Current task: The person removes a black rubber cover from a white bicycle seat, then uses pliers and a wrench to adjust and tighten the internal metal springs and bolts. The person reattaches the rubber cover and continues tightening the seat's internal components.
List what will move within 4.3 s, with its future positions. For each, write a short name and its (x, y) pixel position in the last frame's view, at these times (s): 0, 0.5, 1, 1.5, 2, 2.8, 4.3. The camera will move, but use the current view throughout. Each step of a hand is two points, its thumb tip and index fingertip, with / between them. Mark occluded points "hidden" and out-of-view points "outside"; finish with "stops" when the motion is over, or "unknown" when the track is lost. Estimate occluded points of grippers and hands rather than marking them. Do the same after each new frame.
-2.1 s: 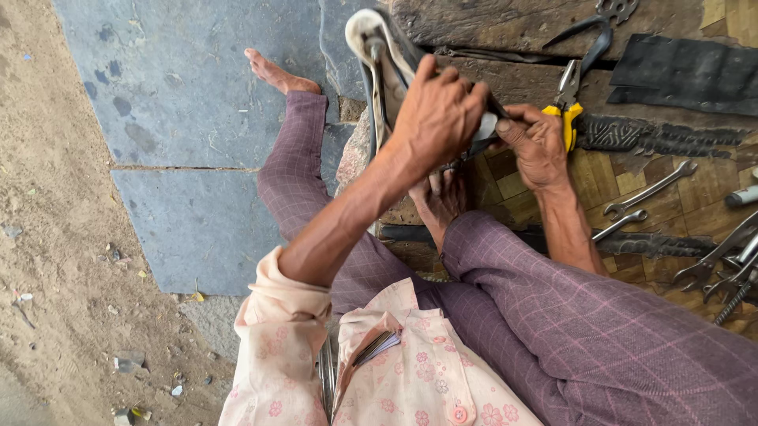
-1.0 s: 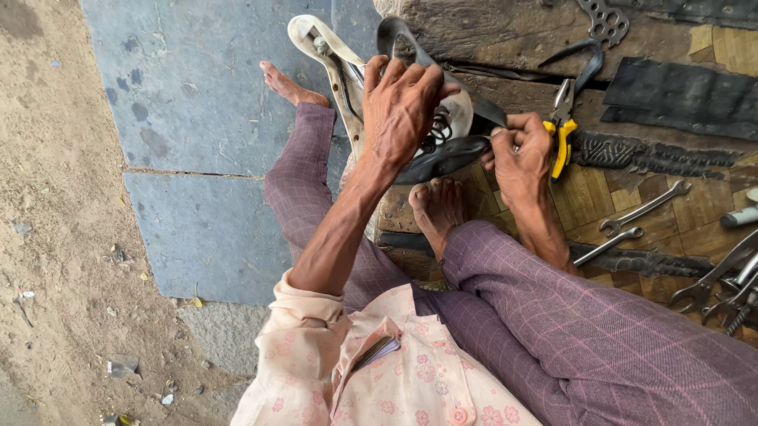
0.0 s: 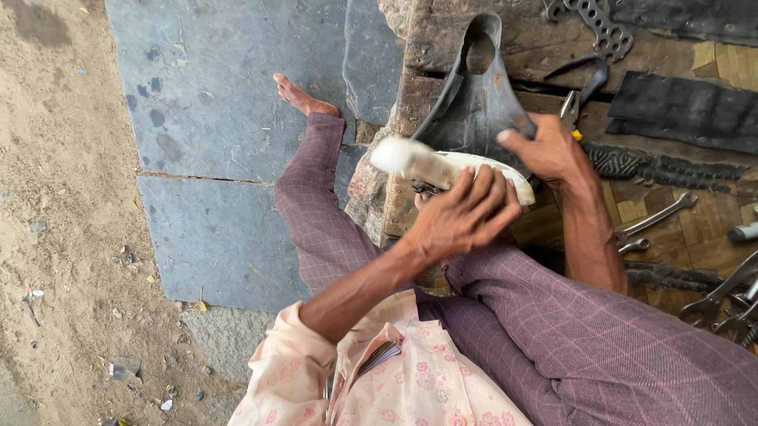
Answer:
white bicycle seat base with metal springs: (462, 172) (472, 132) (477, 130) (488, 133) (478, 110) (463, 74) (488, 124)
black rubber seat cover: (477, 101) (542, 67) (581, 60) (590, 62) (564, 41) (567, 18) (573, 55)
left hand: (481, 197)/(510, 182) (461, 200)/(490, 157) (464, 188)/(430, 113) (457, 174)/(434, 127) (428, 135)/(406, 130) (414, 100)/(419, 91) (447, 141)/(426, 142)
right hand: (500, 135)/(505, 130) (570, 93)/(579, 88) (612, 97)/(624, 82) (628, 87)/(658, 57) (607, 33)/outside (613, 30)/outside (561, 104)/(608, 33)

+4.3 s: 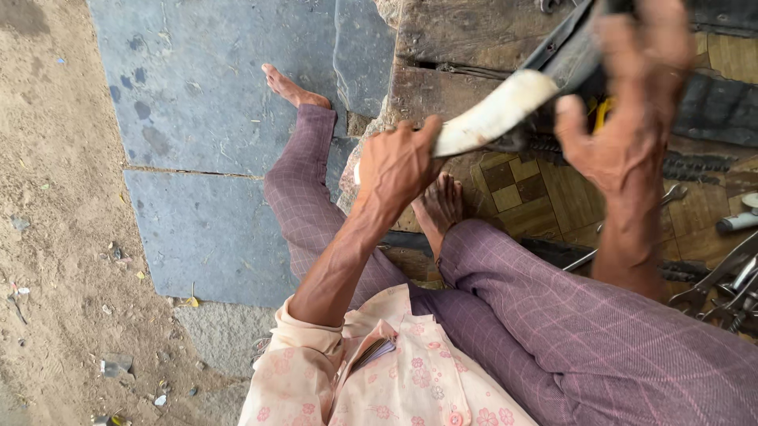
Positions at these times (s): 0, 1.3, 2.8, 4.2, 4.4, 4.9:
white bicycle seat base with metal springs: (486, 118) (430, 134) (430, 143) (473, 81) (491, 104) (494, 121)
black rubber seat cover: (574, 50) (572, 42) (512, 55) outside (465, 4) (499, 21)
yellow and black pliers: (602, 114) (602, 114) (602, 114) (588, 95) (595, 113) (578, 122)
left hand: (445, 136)/(424, 137) (485, 59)/(462, 74) (459, 21)/(439, 8) (388, 33)/(402, 37) (414, 72)/(422, 85) (476, 61)/(463, 5)
right hand: (562, 99)/(611, 27) (509, 109)/(511, 92) (465, 116)/(475, 122) (570, 111)/(601, 91) (590, 113)/(626, 89) (565, 149)/(588, 103)

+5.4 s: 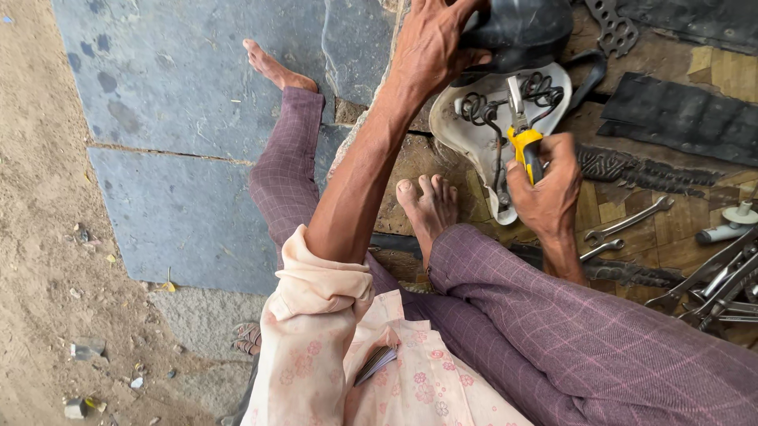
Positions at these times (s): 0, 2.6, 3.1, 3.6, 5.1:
white bicycle seat base with metal springs: (497, 130) hidden hidden hidden (461, 102)
black rubber seat cover: (519, 30) hidden hidden hidden outside
yellow and black pliers: (522, 133) (524, 120) (518, 137) (493, 58) (462, 74)
right hand: (516, 161)/(538, 147) (499, 154)/(512, 146) (516, 162)/(512, 153) (544, 86)/(536, 61) (487, 103)/(497, 57)

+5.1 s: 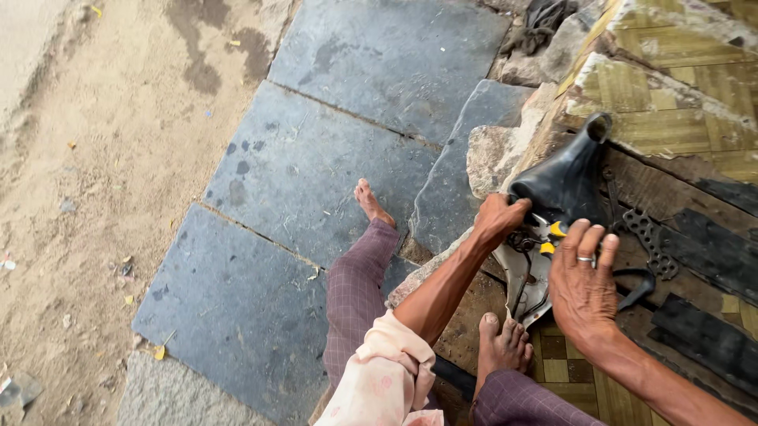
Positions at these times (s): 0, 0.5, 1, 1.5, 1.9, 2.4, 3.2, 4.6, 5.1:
yellow and black pliers: (552, 237) (551, 236) (563, 242) (568, 243) (570, 241) (573, 235) (565, 244) (572, 230) (579, 222)
left hand: (523, 205)/(516, 215) (522, 196)/(522, 208) (525, 197)/(521, 213) (529, 198)/(524, 209) (535, 200)/(522, 213) (547, 194)/(526, 203) (545, 189)/(511, 204) (540, 192)/(518, 204) (518, 183)/(508, 203)
right hand: (568, 262)/(582, 233) (564, 257)/(579, 238) (580, 273)/(581, 257) (592, 272)/(587, 256) (592, 269)/(589, 256) (593, 264)/(590, 249) (579, 269)/(582, 259) (594, 234)/(606, 237) (618, 243)/(606, 227)

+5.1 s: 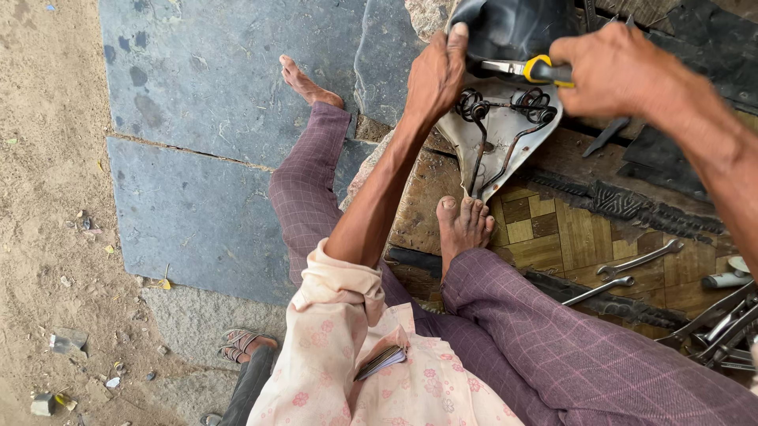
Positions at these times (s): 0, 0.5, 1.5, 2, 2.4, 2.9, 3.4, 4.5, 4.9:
black rubber seat cover: (515, 26) (517, 29) (517, 20) (513, 35) (518, 32) (525, 29) (533, 34) (531, 40) (526, 37)
yellow and black pliers: (535, 71) (550, 58) (543, 73) (531, 82) (523, 74) (514, 69) (516, 69) (512, 90) (522, 89)
left hand: (457, 31)/(452, 59) (458, 59)/(455, 56) (455, 55)/(453, 55) (470, 39)/(451, 63) (472, 28)/(467, 51) (482, 19)/(472, 48) (471, 19)/(468, 30) (436, 25)/(421, 25) (440, 20)/(429, 34)
right hand: (581, 91)/(569, 71) (587, 64)/(554, 57) (588, 99)/(571, 85) (567, 98)/(578, 77) (557, 95)/(571, 68) (532, 104)/(565, 68) (547, 97)/(549, 74) (536, 119)/(543, 93) (552, 116)/(555, 111)

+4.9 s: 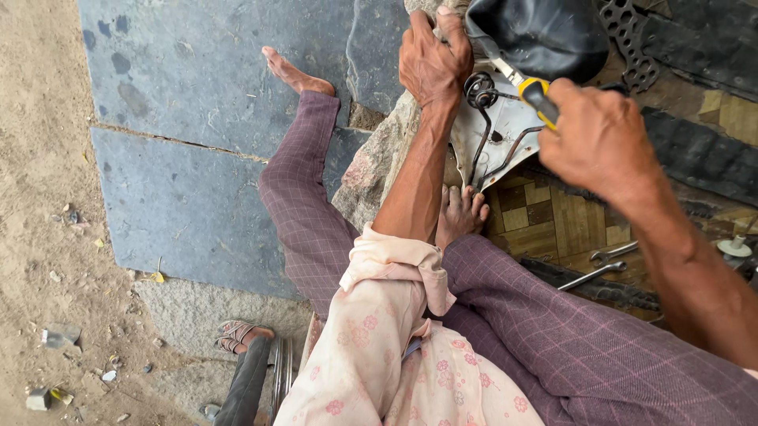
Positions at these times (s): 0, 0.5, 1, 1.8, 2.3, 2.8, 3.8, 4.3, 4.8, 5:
white bicycle seat base with metal springs: (495, 118) (496, 122) (517, 120) (508, 127) (515, 139) (521, 141) (565, 103) (502, 118) (487, 127) (480, 131)
black rubber seat cover: (539, 35) (537, 29) (553, 22) (565, 41) (590, 28) (619, 13) outside outside (593, 29) (595, 55)
yellow and black pliers: (532, 90) (551, 75) (556, 62) (532, 50) (547, 58) (562, 67) (677, 88) (650, 67) (582, 134) (567, 155)
left hand: (446, 12)/(432, 25) (446, 14)/(433, 29) (523, 55)/(520, 29) (516, 60)/(521, 30) (508, 82)/(506, 39) (527, 85)/(525, 28) (565, 64)/(568, 52) (540, 77)/(538, 63) (517, 104)/(511, 90) (510, 112)/(509, 94)
right hand: (563, 119)/(565, 112) (578, 98)/(574, 97) (580, 55)/(597, 63) (559, 85)/(558, 55) unknown

